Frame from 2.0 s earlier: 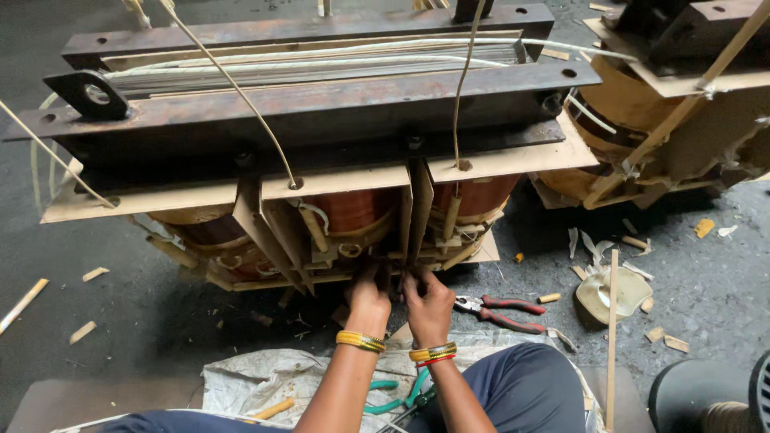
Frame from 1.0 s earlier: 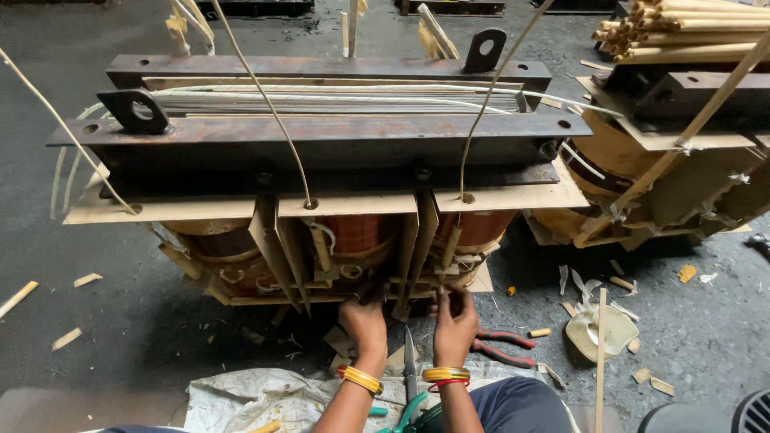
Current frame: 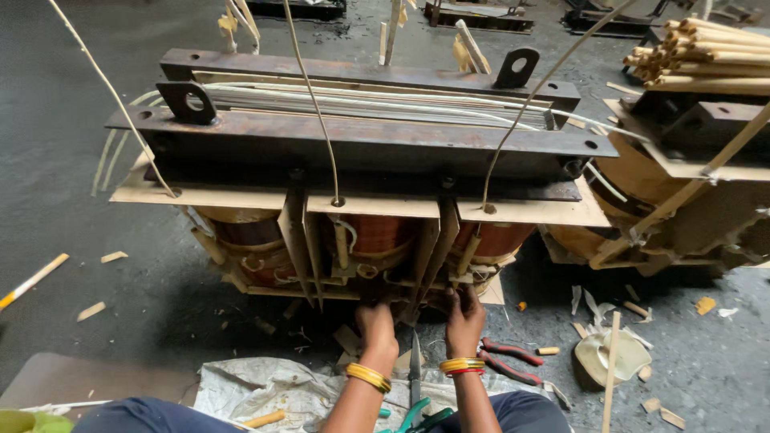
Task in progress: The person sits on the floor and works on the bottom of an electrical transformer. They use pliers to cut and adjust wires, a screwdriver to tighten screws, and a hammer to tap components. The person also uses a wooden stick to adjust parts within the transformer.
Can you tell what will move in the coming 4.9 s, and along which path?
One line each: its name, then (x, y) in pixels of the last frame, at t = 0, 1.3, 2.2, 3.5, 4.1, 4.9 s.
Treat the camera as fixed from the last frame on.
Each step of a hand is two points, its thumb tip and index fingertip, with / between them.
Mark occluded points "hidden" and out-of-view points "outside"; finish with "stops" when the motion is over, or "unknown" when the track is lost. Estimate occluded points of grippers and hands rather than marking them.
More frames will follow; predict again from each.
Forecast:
left hand: (386, 297)/(382, 290) (392, 301)/(386, 299) (385, 295)/(383, 291) (398, 302)/(396, 300) (395, 288)/(389, 283) (399, 305)/(391, 308)

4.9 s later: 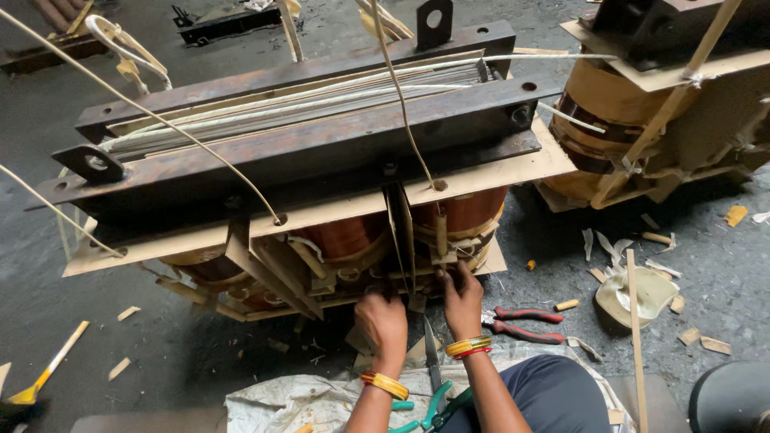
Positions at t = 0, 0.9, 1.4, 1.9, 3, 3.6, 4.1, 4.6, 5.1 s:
left hand: (392, 298)/(385, 302) (387, 291)/(388, 294) (394, 302)/(376, 306) (389, 296)/(384, 298) (388, 303)/(372, 314) (384, 296)/(385, 289) (386, 292)/(386, 294) (396, 303)/(379, 309) (388, 293)/(390, 287)

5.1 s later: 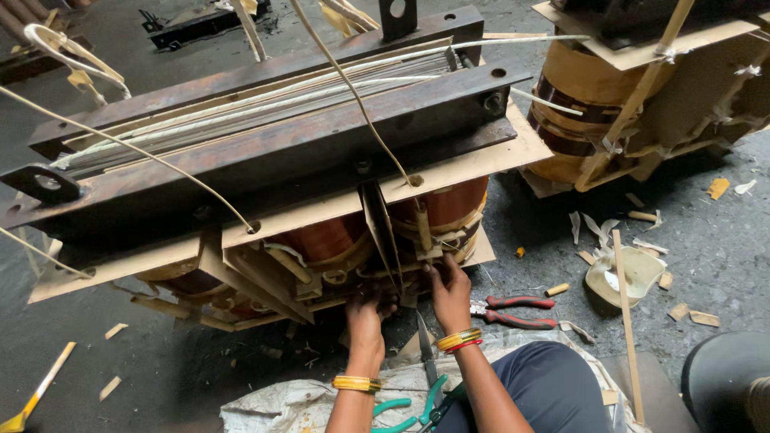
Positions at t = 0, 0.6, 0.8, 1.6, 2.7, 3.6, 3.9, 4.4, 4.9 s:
green-handled long-nose pliers: (430, 404) (430, 404) (430, 404) (430, 404) (430, 404) (430, 404) (423, 399) (415, 392) (447, 356)
green-handled wire cutters: (387, 415) (387, 415) (387, 415) (387, 415) (387, 415) (387, 415) (376, 383) (389, 409) (389, 409)
left hand: (376, 291)/(378, 285) (383, 298)/(373, 306) (373, 294)/(372, 296) (375, 288)/(378, 283) (375, 290)/(366, 290) (363, 283)/(370, 277) (311, 346)/(322, 340) (327, 351)/(338, 347) (337, 352)/(348, 346)
right hand: (430, 267)/(439, 253) (430, 269)/(443, 253) (431, 266)/(444, 251) (430, 268)/(442, 253) (429, 263)/(431, 256) (381, 393)/(368, 381) (384, 377)/(365, 364) (440, 409)/(430, 394) (456, 382)/(442, 328)

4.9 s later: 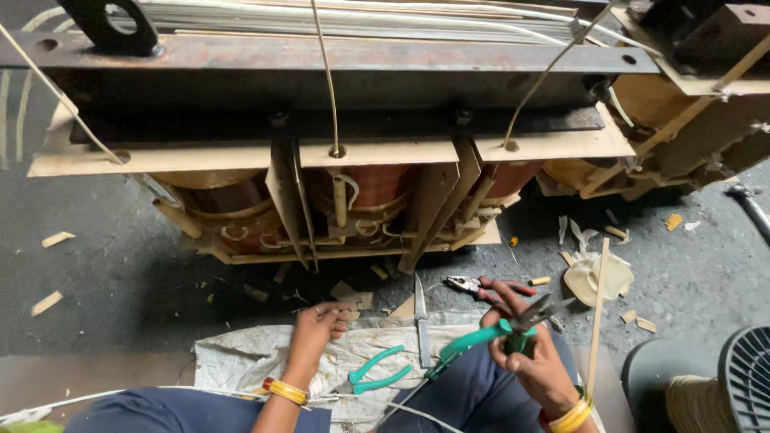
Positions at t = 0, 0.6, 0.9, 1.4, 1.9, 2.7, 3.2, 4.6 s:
green-handled long-nose pliers: (510, 327) (411, 283) (408, 284) (407, 267) (417, 268) (408, 265) (410, 279) (433, 272)
left hand: (335, 310)/(346, 307) (389, 261)/(397, 254) (390, 255)/(398, 256) (394, 260)/(400, 254) (386, 262)/(395, 250) (385, 264)/(391, 253) (380, 260)/(384, 252) (402, 243)/(405, 229)
right hand: (506, 352)/(490, 302) (409, 297)/(404, 306) (404, 296)/(403, 299) (403, 281)/(397, 290) (414, 274)/(426, 289) (407, 271)/(422, 284) (416, 295)/(423, 301) (442, 287)/(443, 295)

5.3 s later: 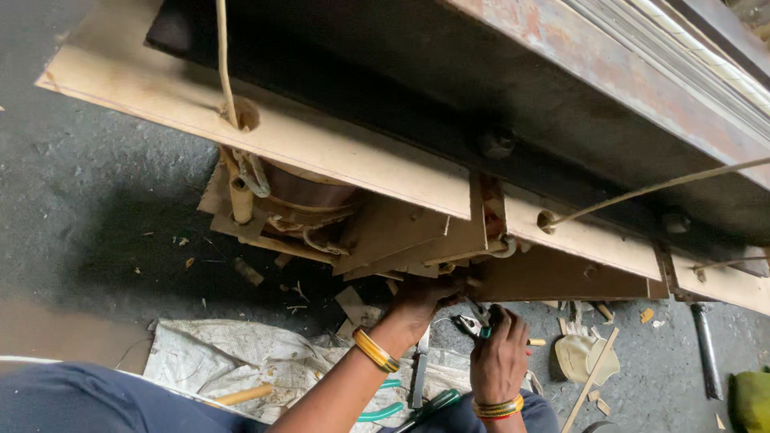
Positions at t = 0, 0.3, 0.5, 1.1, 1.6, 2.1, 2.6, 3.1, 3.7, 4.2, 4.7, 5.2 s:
green-handled long-nose pliers: (484, 325) (481, 320) (476, 318) (494, 317) (495, 325) (470, 316) (475, 317) (474, 308) (446, 315) (402, 322) stops
green-handled wire cutters: (381, 402) (381, 402) (381, 402) (381, 402) (381, 402) (381, 402) (381, 402) (381, 402) (381, 402) (395, 393) (432, 368) (387, 407)
short white insulation sleeve: hidden hidden hidden hidden hidden hidden hidden hidden outside (401, 420) (356, 331) (351, 361)
left hand: (459, 282)/(457, 261) (458, 281)/(455, 259) (461, 280)/(456, 259) (458, 283)/(451, 253) (454, 281)/(454, 253) (450, 273)/(451, 256) (449, 267)/(452, 254) (451, 261)/(455, 248) (389, 296)/(388, 295) (375, 421)/(387, 414) (345, 362)/(350, 348) (360, 370)/(376, 352)
right hand: (490, 338)/(500, 305) (484, 334)/(496, 302) (477, 332)/(492, 305) (480, 334)/(496, 314) (485, 347)/(482, 349) (462, 329)/(450, 332) (465, 327)/(466, 349) (466, 322)/(455, 331) (449, 343)/(456, 316) (375, 395)/(367, 372) (400, 375)/(403, 369) (370, 410)/(368, 399)

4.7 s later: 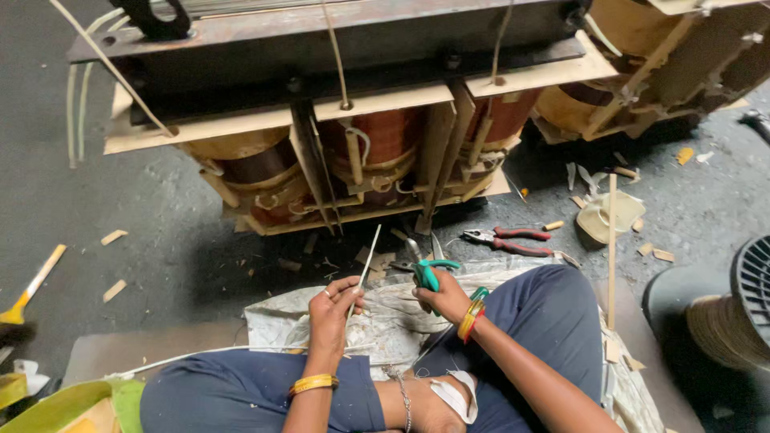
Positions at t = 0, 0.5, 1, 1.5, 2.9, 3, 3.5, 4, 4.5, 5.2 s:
green-handled wire cutters: (423, 271) (389, 300) (397, 298) (397, 302) (398, 298) (397, 302) (418, 293) (467, 305) hidden hidden
short white insulation sleeve: (363, 273) (365, 291) (356, 294) (345, 287) (373, 299) (374, 300) (379, 269) (476, 241) (553, 301) (515, 283)
left hand: (356, 289)/(358, 281) (362, 286)/(371, 273) (354, 302)/(361, 287) (345, 305)/(352, 284) (374, 294)/(381, 270) (375, 297)/(382, 272) (366, 305)/(376, 284) (473, 252)/(474, 245) (505, 223)/(504, 216) (508, 237)/(505, 228)
right hand: (415, 293)/(420, 291) (391, 316)/(393, 315) (392, 322)/(386, 310) (393, 324)/(383, 310) (393, 320)/(394, 304) (393, 323)/(400, 315) (405, 292)/(408, 263) (523, 298)/(521, 282) (562, 274)/(548, 278) (521, 262)/(515, 252)

